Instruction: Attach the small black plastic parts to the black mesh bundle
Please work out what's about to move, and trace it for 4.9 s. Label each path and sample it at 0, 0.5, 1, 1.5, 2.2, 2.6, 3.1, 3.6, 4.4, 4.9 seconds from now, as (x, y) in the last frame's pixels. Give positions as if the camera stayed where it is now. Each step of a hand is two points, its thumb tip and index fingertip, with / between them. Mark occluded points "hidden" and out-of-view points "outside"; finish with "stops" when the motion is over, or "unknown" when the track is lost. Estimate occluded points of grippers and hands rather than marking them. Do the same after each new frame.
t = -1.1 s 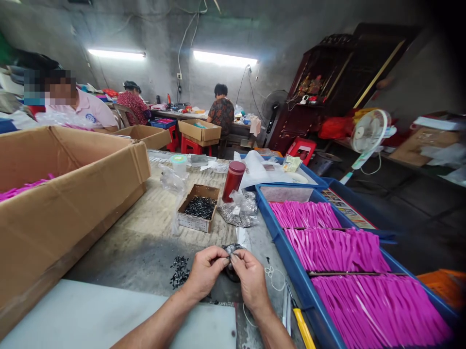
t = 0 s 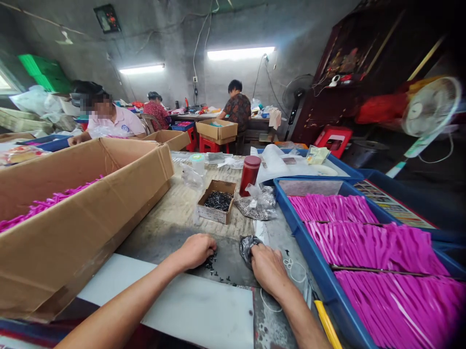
small black plastic part: hidden (217, 249) (229, 247) (249, 244) (248, 244) (247, 245) stops
left hand: (209, 251)/(213, 256) (211, 253)/(215, 258) (225, 248)/(228, 254) (245, 246)/(247, 252) (247, 246)/(247, 251) (243, 247)/(246, 255) (247, 247)/(244, 251) stops
right hand: (256, 256)/(252, 257) (256, 255)/(250, 256) (256, 253)/(247, 251) (256, 241)/(255, 246) (249, 242)/(248, 246) (247, 242)/(246, 246) (253, 241)/(253, 244) (248, 245)/(248, 240) (248, 245)/(249, 240) (252, 239)/(251, 238)

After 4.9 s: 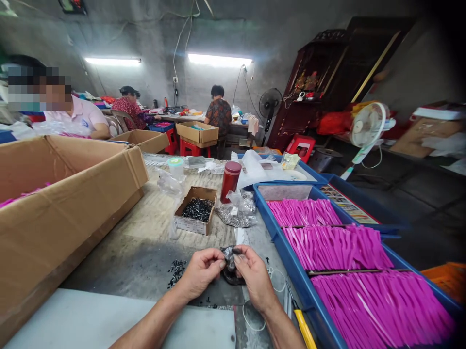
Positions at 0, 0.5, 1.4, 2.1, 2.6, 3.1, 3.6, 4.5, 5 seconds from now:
small black plastic part: (225, 260) (194, 206) hidden hidden hidden hidden hidden hidden hidden
small black plastic part: hidden hidden hidden (206, 267) (226, 262) (227, 264) (227, 268) (226, 272) (227, 273)
left hand: (226, 263)/(224, 268) (194, 207)/(195, 210) (191, 279)/(196, 282) (201, 273)/(205, 274) (227, 265)/(227, 264) (227, 267)/(226, 260) (225, 272)/(227, 264) (223, 277)/(227, 266) (221, 278)/(226, 268)
right hand: (234, 255)/(232, 252) (238, 265)/(231, 266) (239, 268)/(233, 270) (238, 267)/(230, 267) (239, 265)/(231, 264) (234, 271)/(228, 266) (233, 279)/(230, 269) stops

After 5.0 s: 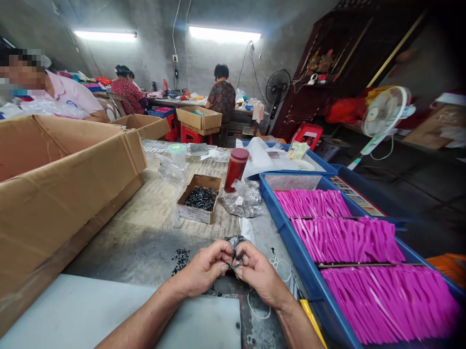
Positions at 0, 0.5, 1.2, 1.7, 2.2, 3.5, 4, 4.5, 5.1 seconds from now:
small black plastic part: (232, 264) (233, 264) (230, 260) (214, 240) (217, 250) (222, 252) (228, 255) stops
left hand: (227, 268)/(232, 259) (228, 267)/(236, 262) (228, 264)/(231, 251) (207, 241)/(212, 224) (209, 252)/(216, 232) (220, 254)/(219, 233) (228, 257)/(220, 233) (229, 259)/(223, 235) (229, 260)/(224, 237)
right hand: (237, 273)/(238, 261) (237, 273)/(236, 260) (244, 256)/(241, 258) (244, 254)/(236, 254) (243, 256)/(236, 256) (243, 257)/(236, 261) (240, 251)/(238, 256) (234, 258)/(232, 263) (233, 258)/(232, 264)

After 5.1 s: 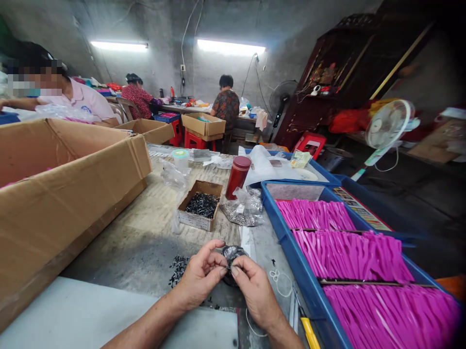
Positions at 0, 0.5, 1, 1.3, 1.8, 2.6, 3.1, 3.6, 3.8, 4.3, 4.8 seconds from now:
small black plastic part: (229, 268) (228, 267) (215, 243) (194, 196) hidden hidden hidden hidden hidden hidden hidden
small black plastic part: hidden hidden hidden hidden hidden (209, 265) (226, 263) (228, 264) (228, 264) (228, 265) (227, 270)
left hand: (228, 270)/(224, 246) (227, 269)/(223, 246) (216, 244)/(208, 222) (192, 199)/(195, 185) (188, 267)/(191, 273) (202, 269)/(206, 272) (225, 266)/(226, 267) (228, 269)/(227, 258) (227, 270)/(228, 258) (226, 270)/(228, 258) (224, 275)/(232, 260)
right hand: (232, 268)/(232, 275) (231, 266)/(231, 275) (232, 264)/(236, 271) (234, 265)/(237, 271) (234, 264)/(237, 268) (230, 267)/(230, 266) (230, 269)/(229, 261) (230, 270)/(231, 264) stops

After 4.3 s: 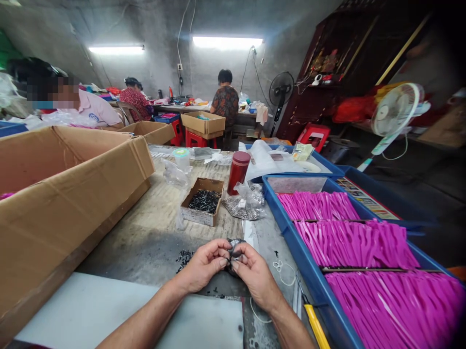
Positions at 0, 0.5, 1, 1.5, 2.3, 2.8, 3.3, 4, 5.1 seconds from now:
small black plastic part: (230, 257) (230, 261) (227, 258) (196, 196) hidden hidden hidden hidden hidden
small black plastic part: hidden hidden hidden hidden hidden hidden (201, 253) (219, 244) (235, 254)
left hand: (229, 261)/(230, 250) (227, 266)/(235, 252) (228, 261)/(229, 246) (196, 198)/(197, 187) (194, 198)/(201, 196) (192, 266)/(197, 270) (196, 257)/(198, 264) (222, 247)/(221, 242) (237, 256)/(234, 259)
right hand: (232, 264)/(233, 258) (229, 265)/(231, 257) (236, 254)/(234, 250) (244, 257)/(238, 259) (243, 262)/(237, 264) (241, 262)/(235, 267) (242, 262)/(231, 257) (240, 259)/(235, 261) (237, 252)/(236, 257)

